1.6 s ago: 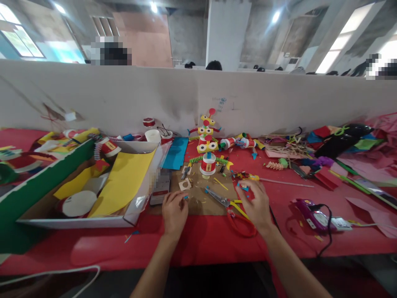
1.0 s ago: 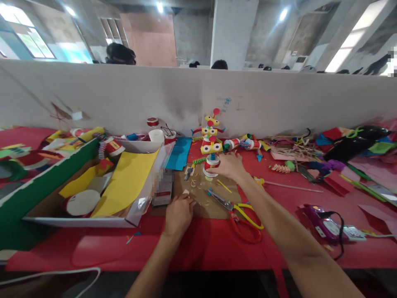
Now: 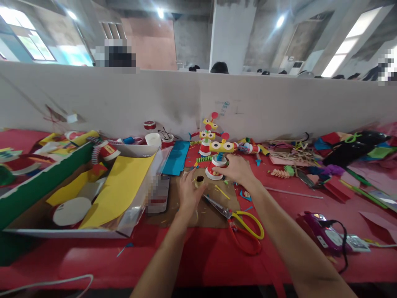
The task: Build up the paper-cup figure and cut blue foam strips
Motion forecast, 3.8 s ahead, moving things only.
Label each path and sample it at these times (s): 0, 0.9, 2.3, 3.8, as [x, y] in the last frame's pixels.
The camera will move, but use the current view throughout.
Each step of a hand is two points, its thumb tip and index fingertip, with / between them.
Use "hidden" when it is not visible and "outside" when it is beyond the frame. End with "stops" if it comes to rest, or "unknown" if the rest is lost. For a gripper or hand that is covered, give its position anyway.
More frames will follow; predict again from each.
paper-cup figure with yellow eyes and green spring arms: [217, 163] [217, 169] [217, 167] [218, 176]
yellow hot glue gun: [256, 189] [256, 189] [269, 202] hidden
left hand: [206, 183]/[197, 168] [222, 181]/[214, 171] [222, 174]/[216, 166] [223, 186]/[217, 177]
right hand: [214, 168]/[224, 163] [266, 203]/[264, 197] [258, 208]/[263, 202] [229, 173]/[233, 162]

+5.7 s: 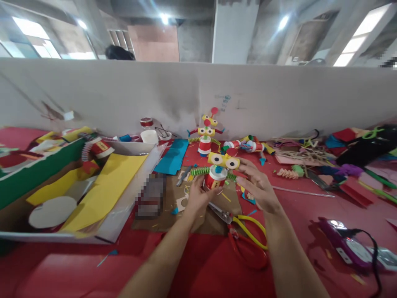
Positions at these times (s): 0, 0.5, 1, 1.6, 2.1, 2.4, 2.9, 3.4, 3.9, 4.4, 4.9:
paper-cup figure with yellow eyes and green spring arms: [218, 174] [213, 170] [204, 166] [191, 158] [206, 156] [209, 160] [208, 165] [207, 168] stops
short brown and cream tube: hidden hidden hidden [199, 183] [199, 183] [198, 182] [197, 180] [196, 178] [189, 186] [198, 223] [199, 223]
yellow hot glue gun: hidden [258, 188] [258, 188] [263, 184] [273, 180] [273, 178] [272, 178] [272, 179] [269, 185] [262, 244] [246, 265]
left hand: [222, 187]/[215, 179] [218, 184]/[209, 175] [210, 177]/[202, 166] [198, 170]/[191, 161] [213, 166]/[205, 159] [213, 171]/[206, 164] [212, 174]/[207, 169] [208, 180]/[202, 173] [197, 188]/[195, 178] [206, 229]/[200, 206] [207, 227]/[204, 219]
right hand: [237, 178]/[232, 167] [266, 164]/[257, 159] [262, 196]/[267, 189] [266, 192]/[265, 186] [270, 183]/[270, 184] [266, 182]/[271, 182] [267, 183]/[272, 181] [267, 184]/[272, 182] [260, 187]/[263, 186] [251, 223]/[252, 213] [242, 236]/[243, 242]

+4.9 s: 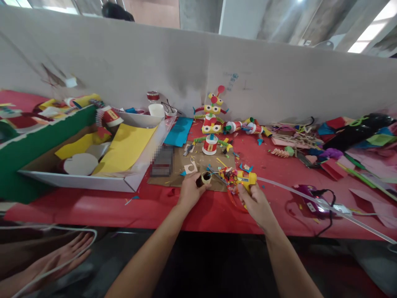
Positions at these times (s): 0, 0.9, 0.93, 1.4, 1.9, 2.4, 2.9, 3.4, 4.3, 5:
yellow hot glue gun: [245, 180] [242, 178] [242, 177] [241, 176] [243, 182] [240, 184] [234, 181] [232, 177] [234, 172] [234, 170]

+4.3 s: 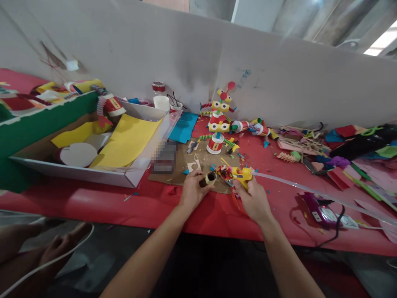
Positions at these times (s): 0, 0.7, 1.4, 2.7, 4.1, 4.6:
yellow hot glue gun: [241, 175] [241, 172] [237, 171] [232, 175] [244, 183] [246, 183]
right hand: [235, 181]/[237, 181] [237, 178]/[240, 178] [235, 177]/[239, 177] [230, 180]/[235, 181] [240, 189]/[242, 190] [242, 189]/[244, 189]

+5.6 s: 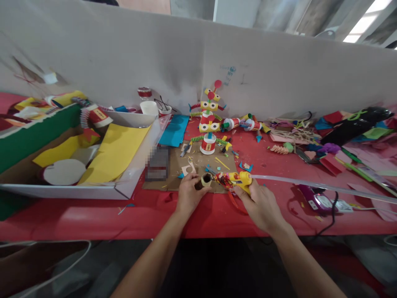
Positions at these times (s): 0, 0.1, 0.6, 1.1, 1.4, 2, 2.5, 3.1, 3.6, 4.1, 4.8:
yellow hot glue gun: [239, 179] [240, 178] [235, 173] [228, 171] [225, 172] [225, 170] [231, 170] [236, 174] [236, 180] [226, 177] [227, 175]
right hand: [238, 186]/[241, 187] [238, 185]/[241, 185] [235, 181]/[239, 182] [230, 178]/[234, 177] [229, 179]/[233, 177] [228, 177]/[233, 177] [233, 177]/[238, 177] [236, 181]/[241, 181] [237, 186]/[241, 186] [228, 183]/[234, 185] [228, 180]/[233, 179]

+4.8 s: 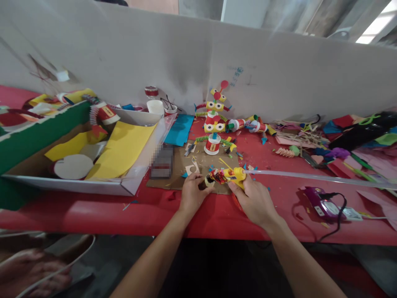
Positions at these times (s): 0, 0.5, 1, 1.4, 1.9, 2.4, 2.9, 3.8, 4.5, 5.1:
paper-cup figure with yellow eyes and green spring arms: [213, 140] [213, 140] [213, 140] [213, 140] [211, 139] [223, 121] [214, 129] [214, 130] [224, 119] [252, 119]
short brown and cream tube: [207, 181] [207, 181] [201, 161] [194, 155] [200, 155] [210, 143] [208, 147] [209, 147] [218, 137] [244, 134]
yellow hot glue gun: [234, 175] [242, 178] [261, 161] [253, 147] stops
left hand: [214, 187]/[209, 182] [213, 187]/[209, 182] [207, 167]/[203, 160] [201, 158]/[196, 152] [204, 158]/[200, 151] [213, 147]/[210, 142] [214, 149]/[209, 147] [214, 149]/[210, 147] [211, 154]/[208, 142] [205, 144]/[206, 146]
right hand: [232, 181]/[237, 180] [240, 185]/[243, 187] [260, 167]/[265, 173] [222, 148]/[234, 135] [209, 141]/[216, 138] [220, 124]/[228, 122] [212, 132]/[219, 129] [212, 134]/[217, 128] [222, 123]/[227, 120] [250, 121]/[255, 120]

